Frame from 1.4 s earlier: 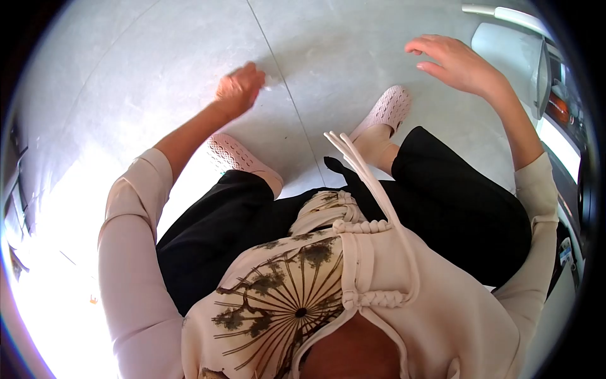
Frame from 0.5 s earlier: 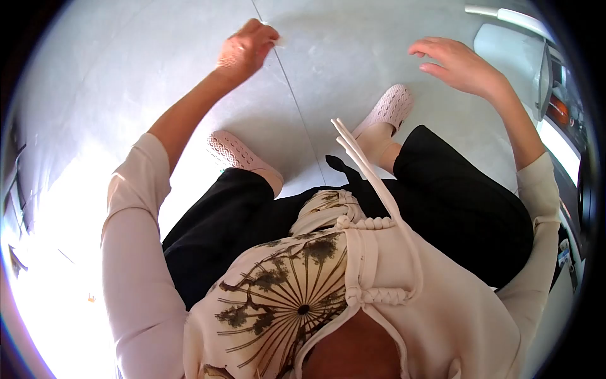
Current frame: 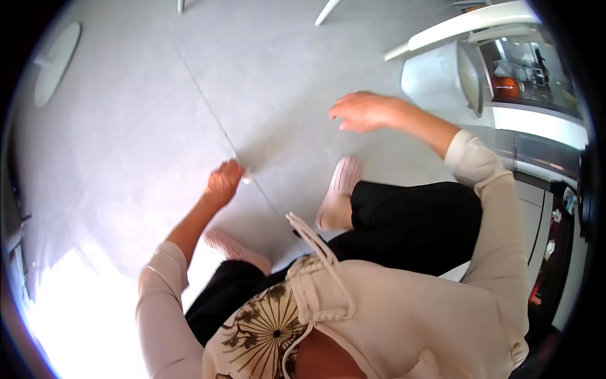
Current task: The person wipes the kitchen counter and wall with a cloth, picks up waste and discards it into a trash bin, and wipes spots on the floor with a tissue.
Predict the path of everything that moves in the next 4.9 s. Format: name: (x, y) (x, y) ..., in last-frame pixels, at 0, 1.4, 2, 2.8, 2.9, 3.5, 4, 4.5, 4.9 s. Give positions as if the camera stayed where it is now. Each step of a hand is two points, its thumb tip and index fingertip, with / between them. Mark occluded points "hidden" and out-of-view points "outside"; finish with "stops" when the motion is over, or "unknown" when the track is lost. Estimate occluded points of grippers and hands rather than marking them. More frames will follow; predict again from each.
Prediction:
small crumpled white tissue: (244, 174) (334, 19) hidden hidden hidden (261, 13) (272, 8) (284, 4) outside
small white rounded case: hidden hidden hidden hidden hidden hidden hidden outside (283, 6)
left hand: (234, 176)/(239, 171) (341, 19)/(331, 20) outside outside outside (251, 22)/(263, 12) outside outside outside
right hand: (345, 125)/(336, 116) (421, 92)/(420, 92) (443, 68)/(440, 57) (414, 83)/(409, 70) (413, 86)/(407, 73) (425, 79)/(418, 65) (431, 104)/(427, 94) (427, 129)/(425, 124) (428, 103)/(425, 96)

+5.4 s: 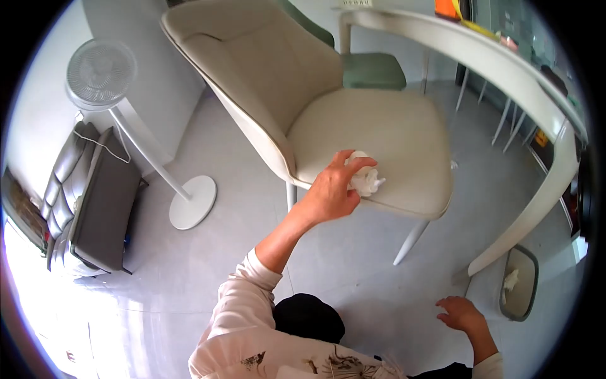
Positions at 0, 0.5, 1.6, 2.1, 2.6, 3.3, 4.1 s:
small crumpled white tissue: (367, 181) (380, 220) (331, 260) (380, 262) (397, 279) (378, 281) (374, 270)
left hand: (348, 191)/(373, 166) (360, 224)/(381, 209) (327, 263)/(330, 254) (380, 264)/(380, 258) (392, 278)/(395, 279) (372, 285)/(378, 281) (376, 268)/(377, 268)
right hand: (438, 316)/(438, 305) (439, 310)/(440, 300) (449, 303)/(450, 295) (454, 317)/(454, 308) (451, 324)/(453, 316) (453, 320)/(454, 311) (462, 321)/(463, 313)

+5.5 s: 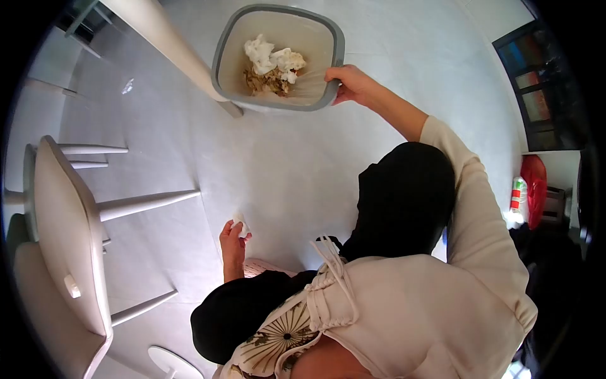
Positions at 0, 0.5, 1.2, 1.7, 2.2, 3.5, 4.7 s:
small crumpled white tissue: (241, 226) (213, 217) (262, 109) (242, 94) (241, 113) (239, 46) (238, 62)
white trash bin with gray rim: (277, 59) (287, 99) (294, 111) (278, 100) (265, 106) (213, 145) (213, 145)
large wad of stained tissues: (262, 54) (262, 54) (284, 99) (276, 76) (271, 101) (211, 158) (211, 158)
left hand: (239, 224)/(238, 220) (212, 216)/(211, 211) (248, 120)/(251, 115) (247, 83)/(253, 78) (233, 125)/(232, 113) (230, 66)/(224, 52) (227, 77)/(225, 62)
right hand: (324, 75)/(321, 78) (342, 95)/(336, 95) (351, 97)/(339, 97) (336, 88)/(329, 96) (322, 94)/(320, 103) (248, 100)/(256, 119) (253, 93)/(255, 113)

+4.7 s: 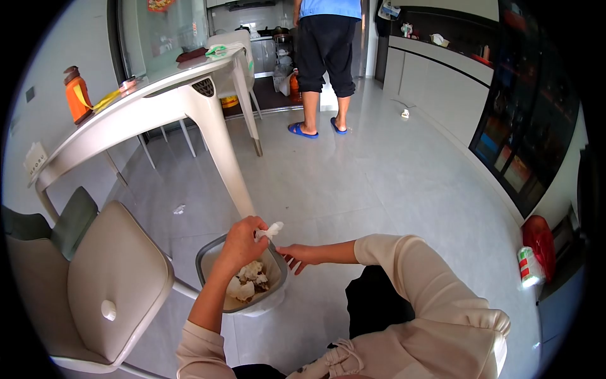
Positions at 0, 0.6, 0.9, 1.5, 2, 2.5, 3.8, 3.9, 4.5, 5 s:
small crumpled white tissue: (270, 231) (268, 232) (265, 233) (266, 234) (300, 229) (385, 189) (361, 165) (363, 168) (370, 177) (354, 175)
left hand: (264, 238)/(264, 230) (261, 238)/(260, 230) (260, 239)/(259, 231) (259, 241)/(259, 233) (295, 234)/(299, 228) (383, 192)/(380, 192) (360, 165)/(358, 164) (363, 168)/(361, 166) (368, 176)/(368, 177) (352, 173)/(353, 175)
right hand: (276, 247)/(276, 260) (277, 248)/(280, 261) (277, 246)/(280, 261) (297, 243)/(299, 247) (435, 307)/(459, 300) (433, 344)/(455, 348) (436, 342)/(452, 344) (436, 335)/(450, 338) (429, 239)/(433, 244) (420, 208)/(418, 211)

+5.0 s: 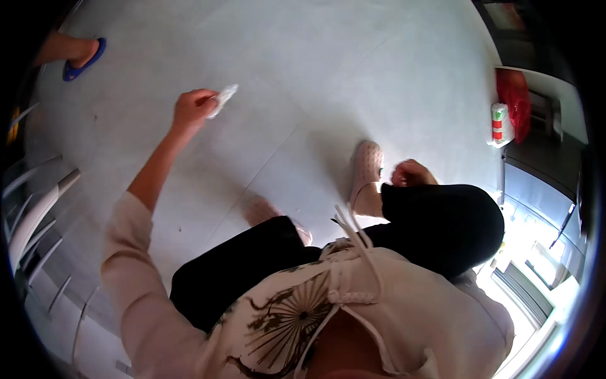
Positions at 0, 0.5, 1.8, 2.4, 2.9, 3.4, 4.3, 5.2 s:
small crumpled white tissue: (223, 99) (291, 118) (306, 208) (271, 129) outside (367, 9) (392, 19) (469, 65)
left hand: (216, 101)/(219, 97) (279, 121)/(287, 114) (302, 212)/(307, 213) (271, 129)/(274, 120) outside (350, 4)/(363, 7) (387, 13)/(382, 13) (406, 34)/(411, 15)
right hand: (403, 169)/(400, 178) (369, 150)/(364, 150) (360, 138)/(356, 138) (360, 136)/(357, 136) outside (372, 2)/(376, 5) (398, 20)/(399, 24) (466, 64)/(467, 68)

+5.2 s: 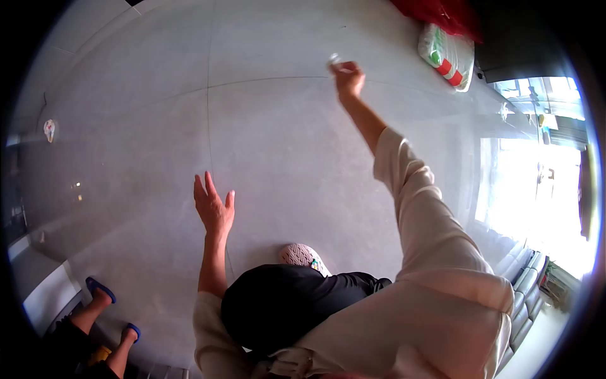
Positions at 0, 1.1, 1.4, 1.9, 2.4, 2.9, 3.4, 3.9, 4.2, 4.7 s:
small crumpled white tissue: (335, 62) (326, 35) (287, 43) (265, 54) (308, 46) (286, 87) (278, 113) (170, 311) (189, 354) (225, 371)
left hand: (229, 192)/(206, 173) (234, 156)/(214, 137) unknown
right hand: (331, 66)/(338, 69) (326, 41)/(327, 36) (286, 51)/(289, 47) (274, 52)/(262, 51) (314, 57)/(307, 51) (290, 90)/(286, 87) (278, 116)/(280, 116) (161, 312)/(162, 310) (183, 358)/(185, 353) (220, 373)/(220, 370)

